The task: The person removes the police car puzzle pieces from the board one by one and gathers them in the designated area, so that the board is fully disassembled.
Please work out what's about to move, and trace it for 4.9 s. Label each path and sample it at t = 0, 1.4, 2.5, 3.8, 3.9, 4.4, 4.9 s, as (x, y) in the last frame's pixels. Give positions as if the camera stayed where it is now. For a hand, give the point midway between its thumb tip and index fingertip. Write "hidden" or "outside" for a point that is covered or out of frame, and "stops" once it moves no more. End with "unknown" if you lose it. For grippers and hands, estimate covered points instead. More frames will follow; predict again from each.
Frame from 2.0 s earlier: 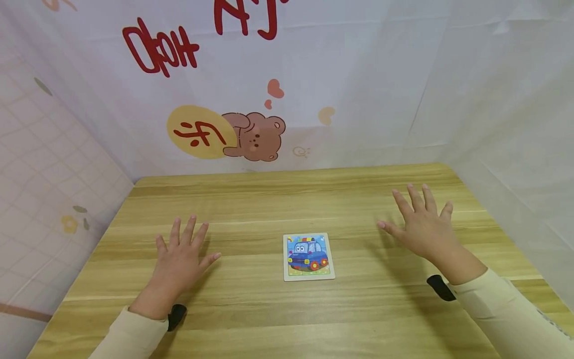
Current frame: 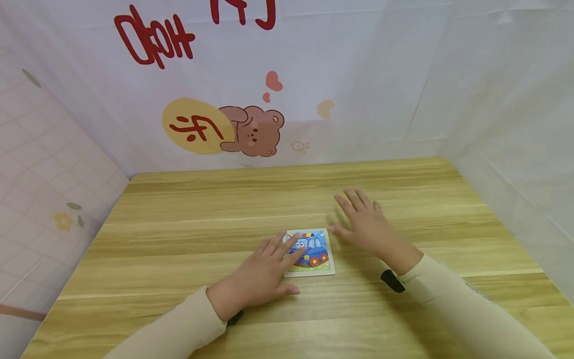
light blue corner puzzle piece with yellow sun: (293, 238) (293, 238) (290, 240) (292, 235) (293, 232) (316, 218) (333, 223)
left hand: (303, 273) (318, 296) (318, 296) unknown
right hand: (333, 212) (295, 233) (292, 239) (292, 234) (293, 231) (316, 217) (334, 220)

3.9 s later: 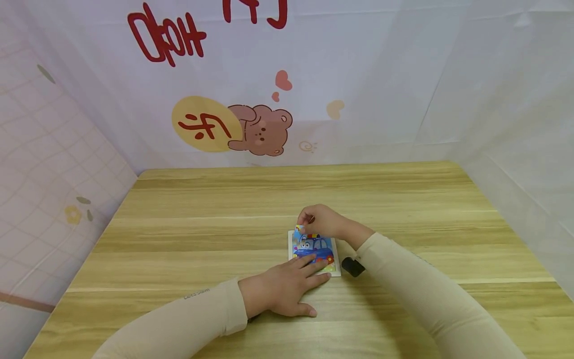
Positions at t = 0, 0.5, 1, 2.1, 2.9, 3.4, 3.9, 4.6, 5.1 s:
light blue corner puzzle piece with yellow sun: (300, 232) (323, 219) (340, 224) (351, 229) stops
right hand: (300, 231) (323, 217) (341, 221) (351, 229) (350, 230) (350, 230) (342, 222) (315, 232) (309, 237)

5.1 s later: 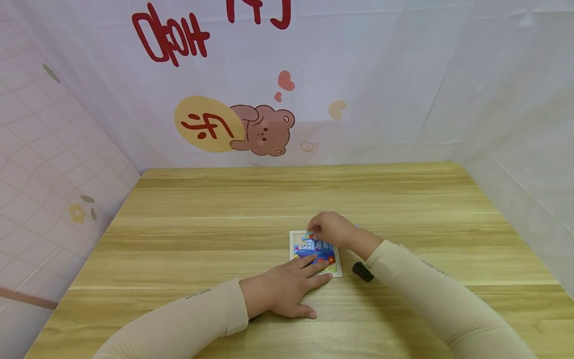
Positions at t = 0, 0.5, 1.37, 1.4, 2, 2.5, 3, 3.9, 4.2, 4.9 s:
puzzle piece with police siren lights: (311, 237) (310, 237) (311, 236) (311, 236) (312, 235) (317, 231) (338, 224) (368, 226) (373, 229) (374, 230)
right hand: (311, 237) (309, 238) (310, 236) (310, 236) (309, 236) (315, 228) (336, 220) (366, 223) (370, 227) (370, 229)

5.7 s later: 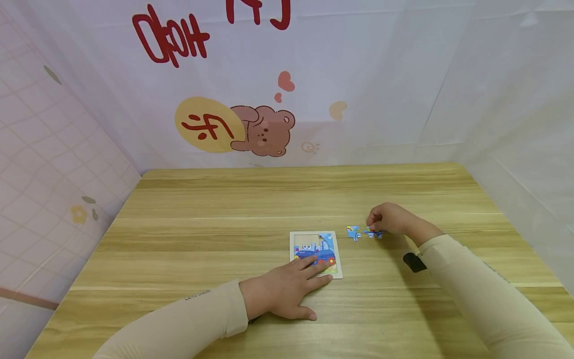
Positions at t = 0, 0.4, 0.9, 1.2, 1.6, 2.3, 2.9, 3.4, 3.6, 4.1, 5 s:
light blue corner puzzle piece with white cloud: (327, 239) (327, 239) (327, 239) (327, 239) (327, 239) (326, 239) (326, 238) (329, 232) (335, 228) (358, 214) (392, 222)
right hand: (372, 230) (370, 226) (347, 220) (335, 231) (329, 238) (325, 240) (325, 238) (330, 230) (336, 225) (359, 211) (392, 218)

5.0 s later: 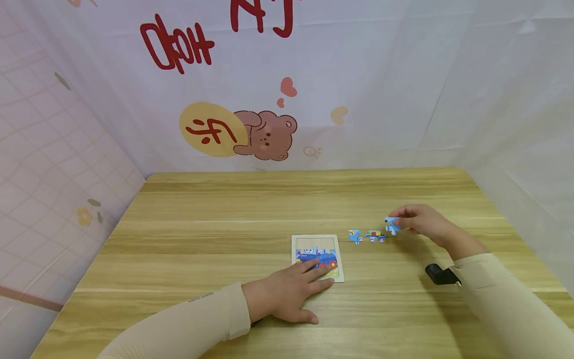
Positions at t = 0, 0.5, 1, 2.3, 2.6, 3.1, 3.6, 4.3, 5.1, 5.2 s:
light blue corner puzzle piece with white cloud: (393, 224) (402, 233) stops
right hand: (393, 221) (403, 231) (401, 233) (401, 235) (401, 231) (378, 222) (351, 225) (319, 237) (304, 247) (303, 249)

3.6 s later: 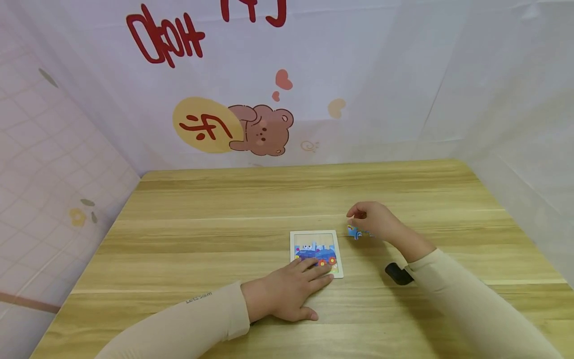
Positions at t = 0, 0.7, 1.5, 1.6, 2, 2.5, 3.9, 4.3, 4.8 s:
blue puzzle piece with car hood and headlight: (301, 253) (301, 253) (301, 253) (301, 253) (300, 254) (301, 253) (301, 251) (311, 242) (337, 228)
right hand: (350, 221) (318, 234) (303, 244) (302, 246) (299, 251) (298, 251) (298, 248) (309, 238) (335, 225)

